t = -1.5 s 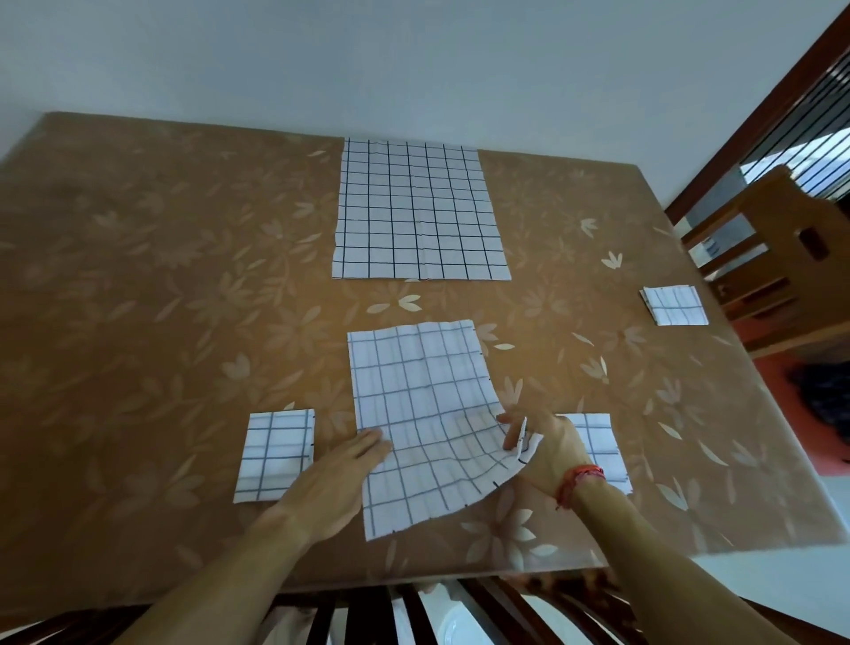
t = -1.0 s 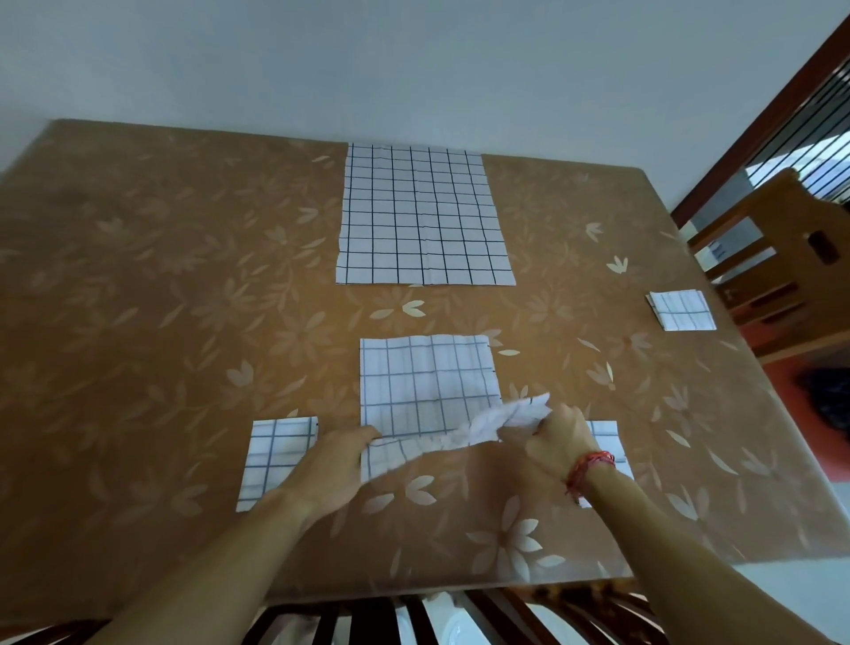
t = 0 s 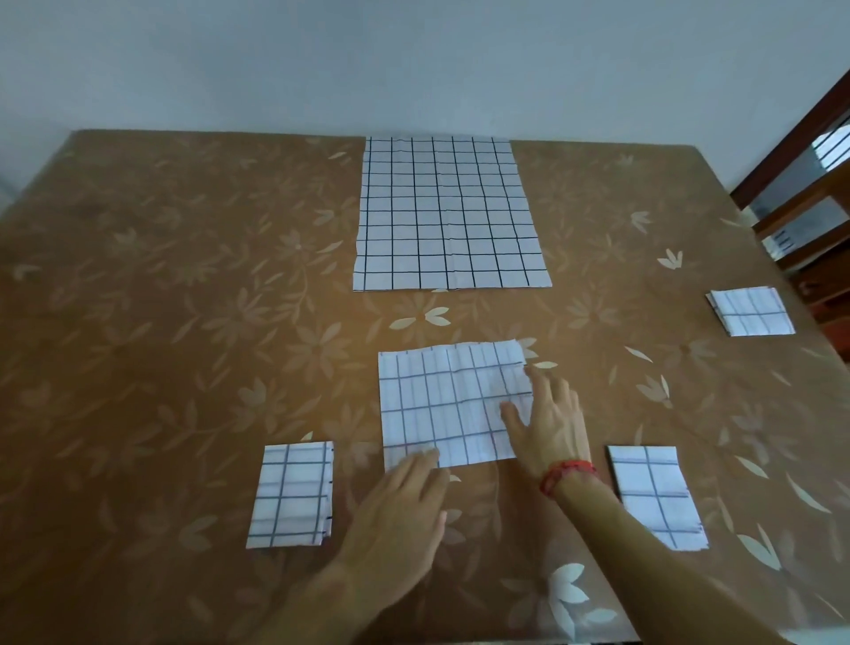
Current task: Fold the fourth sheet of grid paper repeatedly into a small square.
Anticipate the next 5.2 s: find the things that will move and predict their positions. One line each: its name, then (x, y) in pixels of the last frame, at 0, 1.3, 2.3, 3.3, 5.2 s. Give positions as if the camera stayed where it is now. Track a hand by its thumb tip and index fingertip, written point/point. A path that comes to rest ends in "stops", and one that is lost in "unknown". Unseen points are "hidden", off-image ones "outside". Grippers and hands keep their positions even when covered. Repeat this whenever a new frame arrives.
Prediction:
white grid paper sheet: (452, 403) (460, 403) (455, 404) (455, 399) (462, 463)
left hand: (450, 512)/(450, 477) (415, 516)/(414, 469) (416, 520)/(413, 472) (416, 516)/(415, 465) (404, 512)/(427, 452)
right hand: (506, 405)/(525, 374) (432, 522)/(443, 474) (509, 433)/(532, 409) (487, 390)/(515, 386) unknown

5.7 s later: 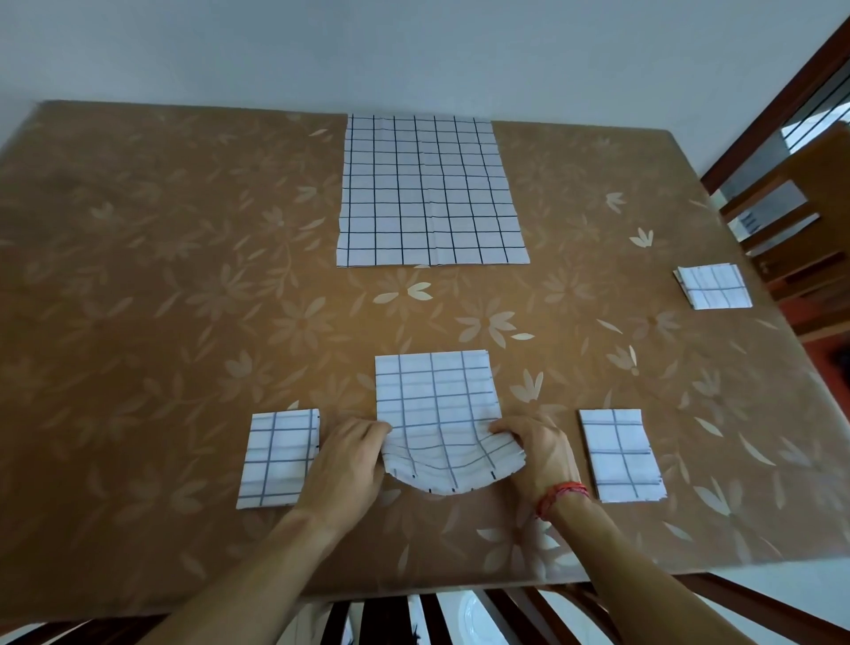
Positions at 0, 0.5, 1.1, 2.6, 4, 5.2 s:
white grid paper sheet: (441, 420) (434, 386) (422, 386) (433, 387) (434, 386) (442, 417)
left hand: (380, 456)/(393, 436) (382, 409)/(378, 376) (386, 404)/(379, 346) (386, 409)/(382, 356) (391, 409)/(385, 350) (404, 471)/(407, 431)
right hand: (499, 450)/(492, 429) (483, 396)/(490, 386) (434, 392)/(444, 363) (478, 399)/(484, 353) (457, 356)/(469, 358) (508, 437)/(499, 433)

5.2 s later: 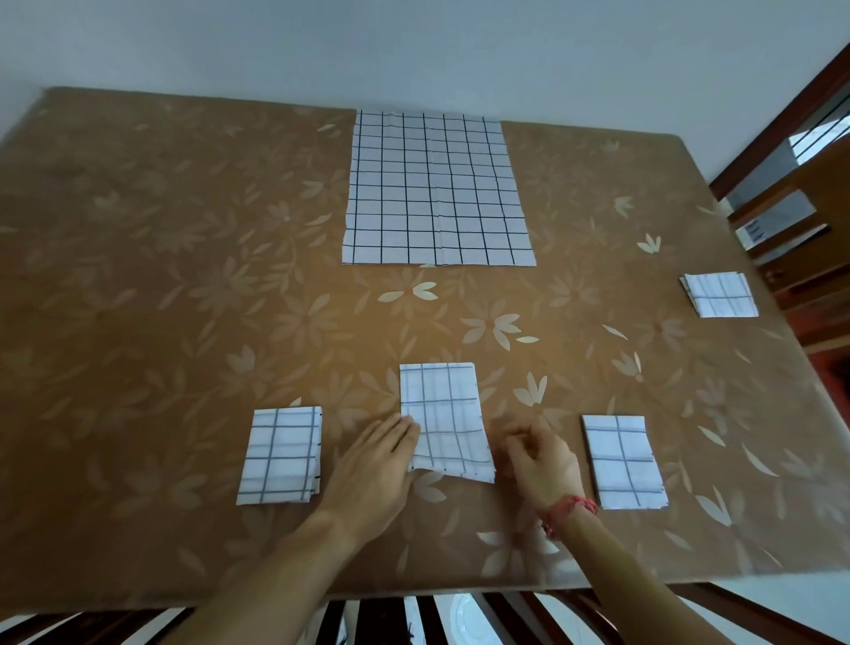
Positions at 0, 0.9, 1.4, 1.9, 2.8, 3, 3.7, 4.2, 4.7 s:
white grid paper sheet: (445, 419) (440, 427) (439, 401) (436, 397) (459, 384) (413, 395) (432, 398) stops
left hand: (406, 472)/(409, 431) (402, 465)/(408, 444) (401, 420)/(402, 406) (399, 412)/(393, 375) (399, 408)/(397, 375) (397, 413)/(398, 377) (401, 409)/(404, 370) (398, 398)/(411, 360) (398, 388)/(405, 373)
right hand: (511, 440)/(502, 436) (481, 469)/(471, 438) (470, 418)/(477, 424) (468, 406)/(476, 391) (412, 409)/(412, 373) (422, 410)/(422, 374) (464, 406)/(464, 368) (460, 408)/(437, 349) (449, 376)/(445, 370)

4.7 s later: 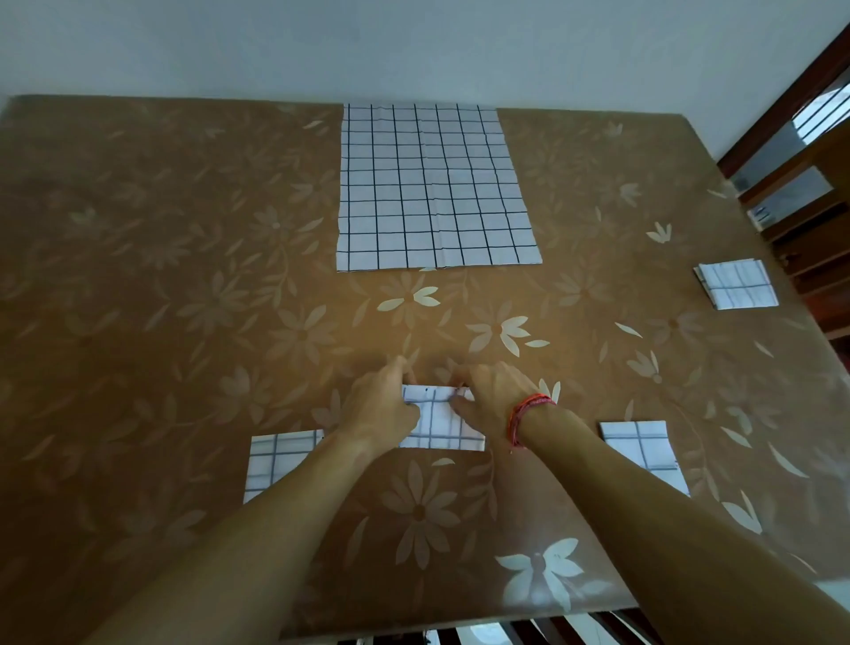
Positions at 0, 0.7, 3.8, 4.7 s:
white grid paper sheet: (440, 418) (370, 392) outside outside
left hand: (404, 406)/(411, 391) (301, 428)/(318, 418) outside outside
right hand: (458, 390)/(453, 383) (395, 431)/(395, 429) outside outside

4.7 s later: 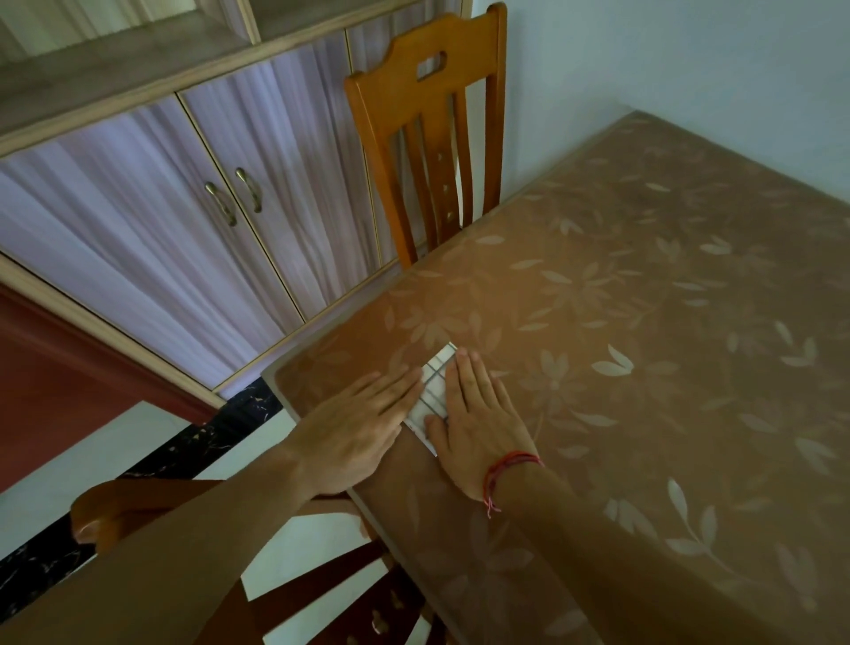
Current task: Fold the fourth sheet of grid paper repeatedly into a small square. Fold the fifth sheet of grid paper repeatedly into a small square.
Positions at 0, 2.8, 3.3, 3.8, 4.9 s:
white grid paper sheet: (432, 392) (436, 375) stops
left hand: (402, 420)/(421, 375) (537, 439)/(507, 395) outside outside outside

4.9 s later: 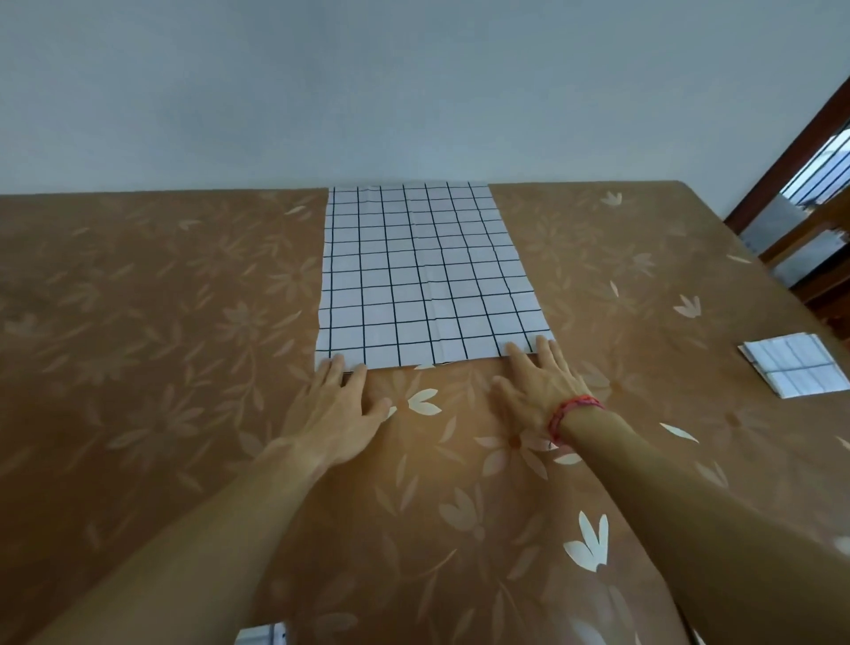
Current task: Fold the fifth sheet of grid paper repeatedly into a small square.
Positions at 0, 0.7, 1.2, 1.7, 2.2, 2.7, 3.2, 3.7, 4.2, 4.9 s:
white grid paper sheet: (422, 274) (433, 313) (452, 379) (468, 470) (470, 463) (470, 446) (461, 454) (458, 451) (458, 446) (455, 441)
left hand: (389, 393)/(363, 356) (335, 422)/(332, 425) (301, 554)/(303, 574) outside (287, 538)/(258, 600) (384, 491)/(388, 440) (474, 615)/(473, 553) (469, 624)/(467, 539) (417, 630)/(403, 549) (352, 627)/(332, 556)
right hand: (497, 374)/(506, 343) (552, 445)/(568, 436) (710, 558)/(685, 552) outside (686, 520)/(702, 537) (604, 404)/(610, 404) (577, 403)/(607, 356) (487, 643)/(494, 573) outside/(483, 555) (568, 598)/(610, 537)

